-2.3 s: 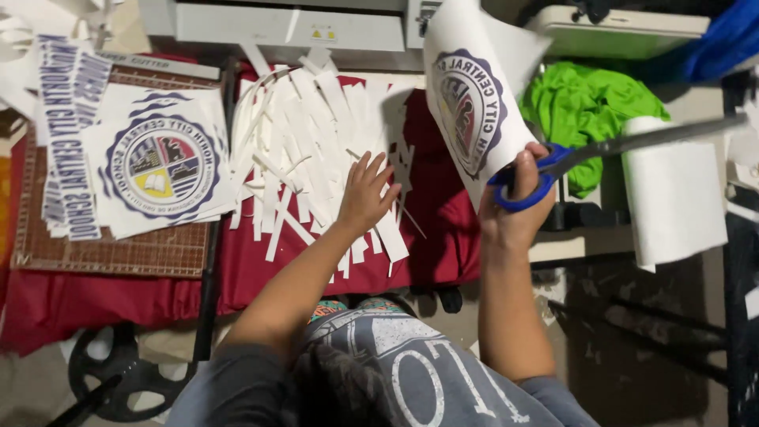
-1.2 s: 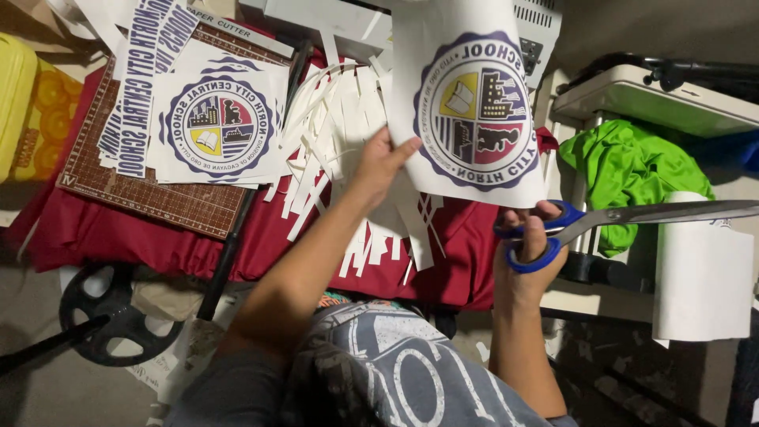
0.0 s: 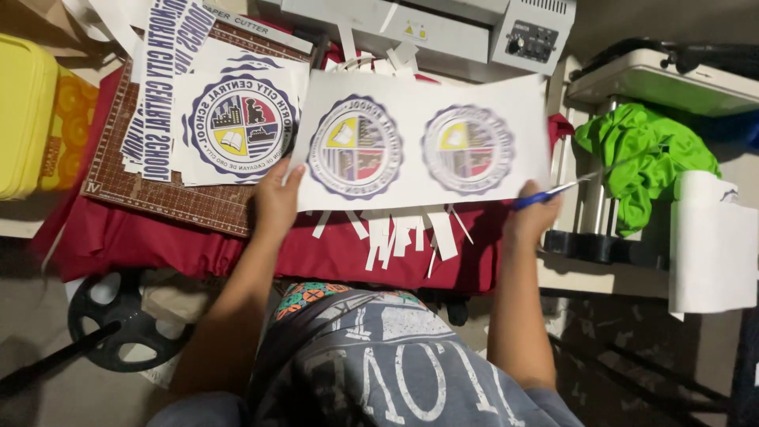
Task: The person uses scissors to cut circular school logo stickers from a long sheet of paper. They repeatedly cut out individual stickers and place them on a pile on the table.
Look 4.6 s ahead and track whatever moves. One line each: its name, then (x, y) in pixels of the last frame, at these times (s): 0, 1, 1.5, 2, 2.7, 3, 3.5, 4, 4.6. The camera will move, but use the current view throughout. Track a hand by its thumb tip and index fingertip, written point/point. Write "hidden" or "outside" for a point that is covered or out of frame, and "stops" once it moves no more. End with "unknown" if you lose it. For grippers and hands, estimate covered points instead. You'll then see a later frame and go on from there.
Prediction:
blue-handled scissors: (557, 191) (442, 244) (443, 249) (441, 249) (438, 235) (437, 228) (446, 209) (445, 199) (454, 206)
white paper with school logo print: (409, 145) (445, 152) (445, 155) (446, 157) (440, 158) (440, 160) (432, 167) (423, 163) (398, 166)
left hand: (302, 169)/(299, 159) (350, 168)/(351, 161) (353, 169)/(355, 164) (352, 168)/(353, 159) (350, 169)/(351, 161) (349, 171)/(351, 165) (351, 175)/(350, 168) stops
right hand: (530, 181)/(540, 185) (447, 256)/(430, 266) (450, 261)/(430, 271) (442, 257)/(432, 271) (433, 237)/(427, 256) (440, 222)/(427, 238) (446, 213)/(430, 235) (441, 204)/(429, 219) (443, 188)/(428, 203)

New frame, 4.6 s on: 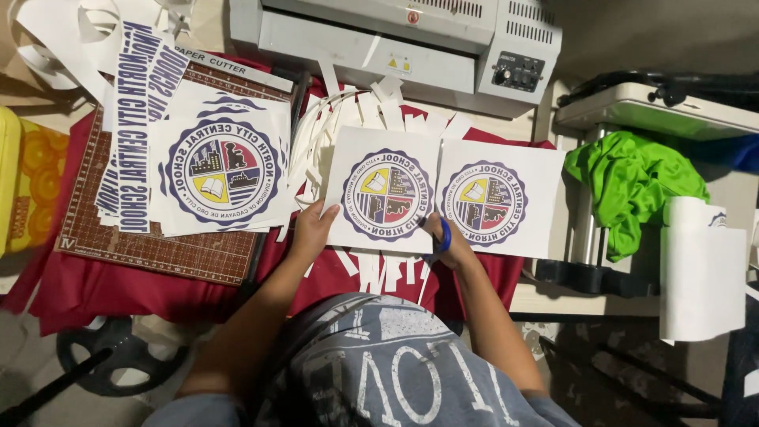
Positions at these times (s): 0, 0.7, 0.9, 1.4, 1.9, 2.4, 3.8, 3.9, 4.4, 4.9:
blue-handled scissors: (442, 230) (487, 176) (501, 182) (459, 222) (421, 246) (418, 245) (422, 244) (434, 256) (440, 260) (446, 256)
white paper with school logo print: (385, 192) (395, 213) (397, 172) (354, 133) (350, 124) (347, 123) (374, 154) (381, 163) (385, 176) (392, 189)
left hand: (337, 207)/(338, 201) (340, 199)/(342, 193) (293, 157)/(333, 161) (309, 161)/(308, 167) (291, 153)/(293, 156) (286, 153)/(290, 161) (315, 167)/(317, 175) (322, 172)/(326, 173) (327, 177)/(334, 175) (338, 188)/(343, 183)
right hand: (431, 213)/(417, 228) (460, 198)/(462, 202) (463, 190)/(470, 199) (441, 233)/(445, 226) (429, 277)/(399, 259) (429, 284)/(399, 260) (409, 251)/(405, 257) (413, 244)/(407, 255) (414, 241)/(410, 249) (423, 235)/(413, 234)

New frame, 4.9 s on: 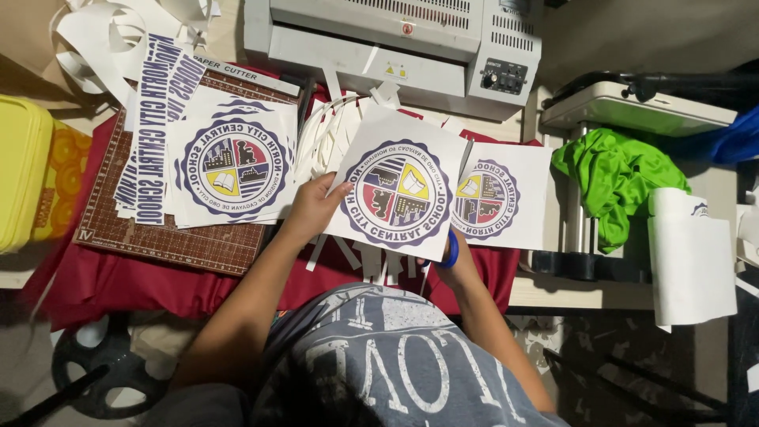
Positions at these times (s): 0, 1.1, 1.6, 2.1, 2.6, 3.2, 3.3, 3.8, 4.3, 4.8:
blue-handled scissors: (451, 249) (461, 201) (421, 233) (418, 233) (427, 227) (436, 236) (436, 238) (445, 247) (446, 210) (474, 201)
white paper with school logo print: (398, 186) (364, 150) (349, 129) (354, 132) (374, 149) (382, 165) (382, 165) (388, 181) (375, 214) (399, 173)
left hand: (349, 186)/(352, 182) (334, 173)/(333, 166) (306, 153)/(307, 151) (312, 154)/(312, 155) (329, 163)/(331, 163) (336, 173)/(340, 168) (337, 173)/(341, 169) (348, 184)/(352, 181) (340, 192)/(344, 188) (343, 190)/(363, 193)
right hand: (429, 230)/(419, 230) (443, 220)/(443, 220) (427, 263)/(405, 253) (410, 252)/(411, 257) (423, 249)/(414, 251) (422, 240)/(415, 247) (423, 239)/(415, 245) (426, 230)/(416, 234) (451, 222)/(427, 232) (445, 211)/(440, 217)

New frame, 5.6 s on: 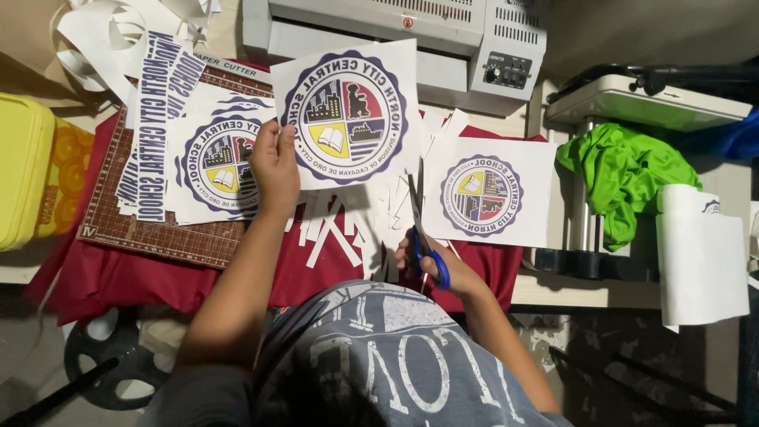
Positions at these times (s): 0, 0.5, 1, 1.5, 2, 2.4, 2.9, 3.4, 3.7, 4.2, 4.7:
blue-handled scissors: (420, 231) (420, 223) (427, 220) (438, 221) (441, 218) (446, 221) (444, 215) (437, 214) (438, 218) (511, 255) (543, 261)
white paper with school logo print: (346, 116) (357, 123) (372, 146) (382, 165) (386, 178) (389, 181) (356, 164) (268, 156) stops
white paper with school logo print: (489, 192) (489, 192) (489, 192) (489, 192) (489, 192) (489, 192) (489, 192) (489, 192) (489, 192) (489, 192) (511, 175)
left hand: (289, 128)/(295, 129) (301, 132)/(306, 136) (317, 146)/(320, 149) (330, 160)/(335, 155) (336, 168)/(342, 161) (343, 173)/(348, 165) (312, 167)/(314, 162) (228, 160)/(206, 143) (275, 170)/(256, 149) (443, 242)/(456, 222) (461, 205)/(471, 197)
right hand: (427, 262)/(402, 245) (418, 248)/(409, 249) (431, 243)/(411, 247) (435, 236)/(418, 242) (445, 231)/(420, 246) (448, 231)/(421, 242) (437, 226)/(426, 236) (427, 227)/(422, 244) (427, 227)/(422, 246) (492, 252)/(487, 259) (529, 256)/(519, 258)

